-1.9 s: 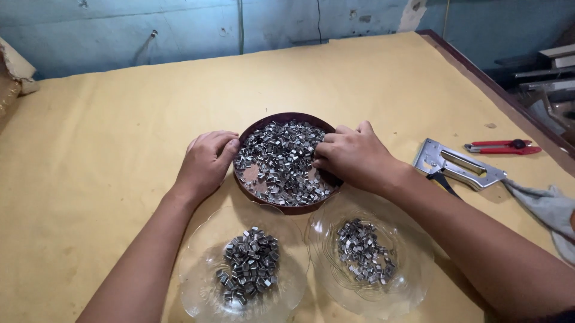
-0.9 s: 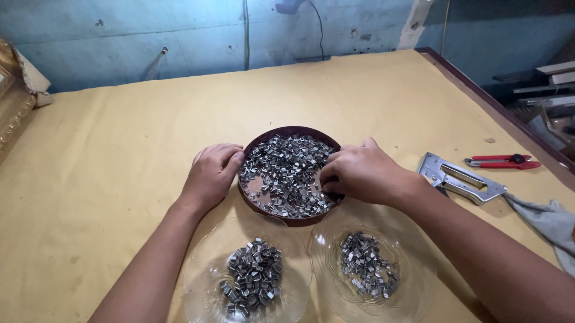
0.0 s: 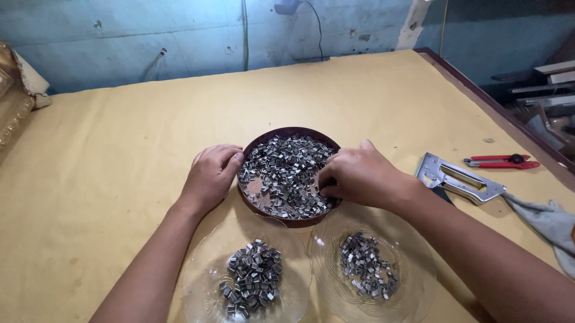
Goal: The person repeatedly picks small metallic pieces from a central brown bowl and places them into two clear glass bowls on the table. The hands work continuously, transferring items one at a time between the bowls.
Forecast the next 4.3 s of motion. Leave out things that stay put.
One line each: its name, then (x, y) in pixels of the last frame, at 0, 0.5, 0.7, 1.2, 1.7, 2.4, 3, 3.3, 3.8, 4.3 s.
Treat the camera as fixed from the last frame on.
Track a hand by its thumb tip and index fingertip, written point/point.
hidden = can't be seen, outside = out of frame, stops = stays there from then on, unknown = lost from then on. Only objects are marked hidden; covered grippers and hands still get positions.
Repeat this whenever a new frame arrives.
small metal piece: hidden hidden hidden (322, 175) (331, 187) hidden hidden hidden hidden hidden
small metal piece: hidden hidden hidden hidden hidden (319, 179) (322, 184) (352, 216) hidden hidden
right hand: (325, 195)/(325, 190) (326, 181)/(326, 177) (325, 186)/(323, 186) (325, 176)/(322, 176) (339, 187)/(333, 194) (323, 184)/(325, 178) (324, 185)/(325, 183) (354, 221)/(355, 215) (339, 175)/(345, 173) (331, 199)/(335, 189)

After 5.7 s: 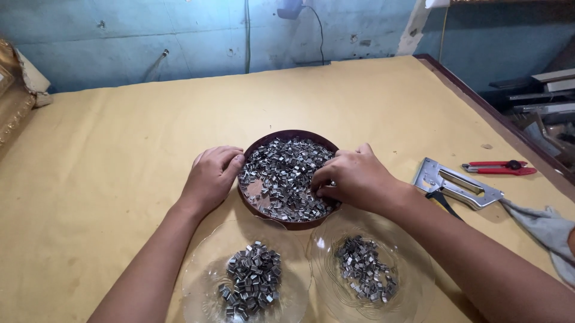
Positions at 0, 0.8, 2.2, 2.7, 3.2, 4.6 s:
small metal piece: (314, 193) (355, 198) hidden hidden hidden hidden
small metal piece: hidden hidden hidden hidden (321, 198) (339, 207)
right hand: (321, 194)/(318, 190) (360, 198)/(363, 200) (327, 184)/(327, 175) (320, 189)/(319, 185) (324, 200)/(325, 195) (346, 205)/(336, 206)

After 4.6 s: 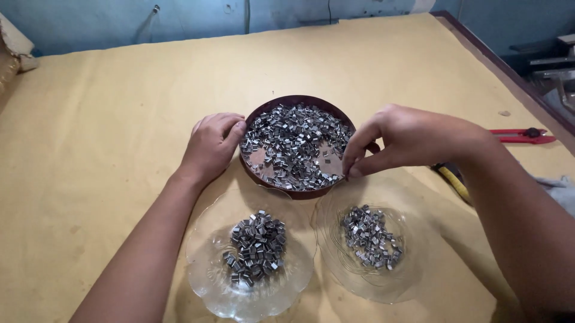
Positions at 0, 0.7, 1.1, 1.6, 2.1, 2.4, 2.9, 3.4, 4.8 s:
small metal piece: hidden hidden hidden hidden hidden (319, 153) (351, 179) hidden hidden
right hand: (355, 174)/(344, 175) (333, 158)/(332, 155) (324, 165)/(322, 161) (332, 147)/(332, 140) (335, 151)/(329, 151) (326, 154)/(325, 150) (356, 176)/(346, 182) (333, 141)/(330, 136) (328, 162)/(328, 175)

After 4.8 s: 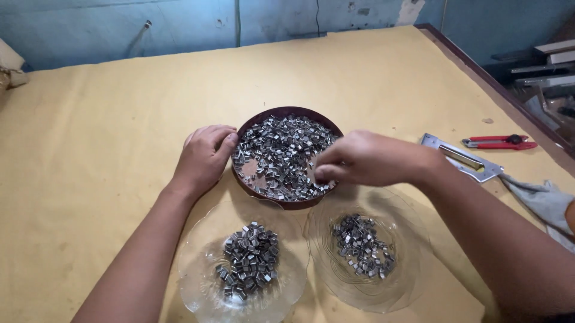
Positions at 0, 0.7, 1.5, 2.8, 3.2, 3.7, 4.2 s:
small metal piece: hidden hidden hidden hidden (300, 182) (336, 160) (349, 156)
right hand: (315, 173)/(317, 186) (311, 162)/(310, 157) (307, 171)/(306, 158) (314, 168)/(315, 168) (305, 181)/(302, 177) (339, 167)/(343, 165) (359, 159)/(348, 159)

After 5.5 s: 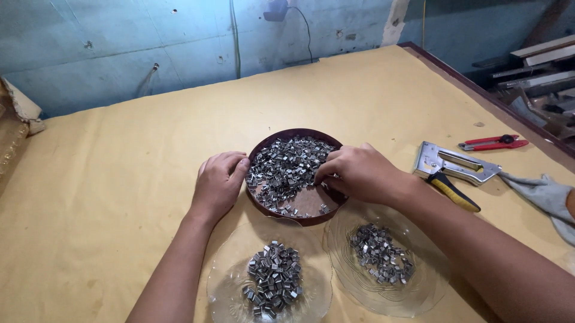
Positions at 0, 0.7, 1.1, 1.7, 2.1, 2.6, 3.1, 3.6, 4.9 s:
right hand: (330, 181)/(322, 181) (361, 199)/(348, 201) (330, 192)/(327, 199) (318, 205)/(318, 201) (324, 184)/(323, 180) (323, 202)/(327, 204) (323, 189)/(327, 191) (343, 194)/(350, 191) (347, 182)/(314, 201)

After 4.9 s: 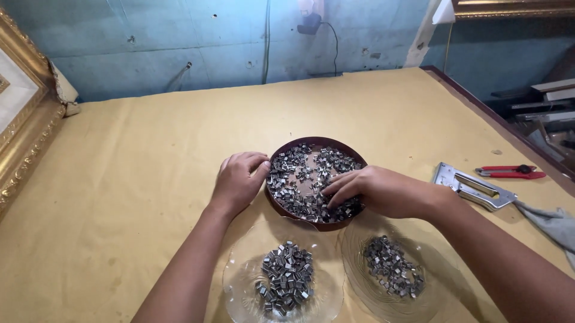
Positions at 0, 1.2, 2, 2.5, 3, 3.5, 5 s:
right hand: (368, 193)/(334, 208) (324, 185)/(308, 185) (340, 190)/(339, 188) (337, 196)/(337, 192) (345, 191)/(346, 183) (335, 190)/(337, 191) (331, 200)/(334, 200)

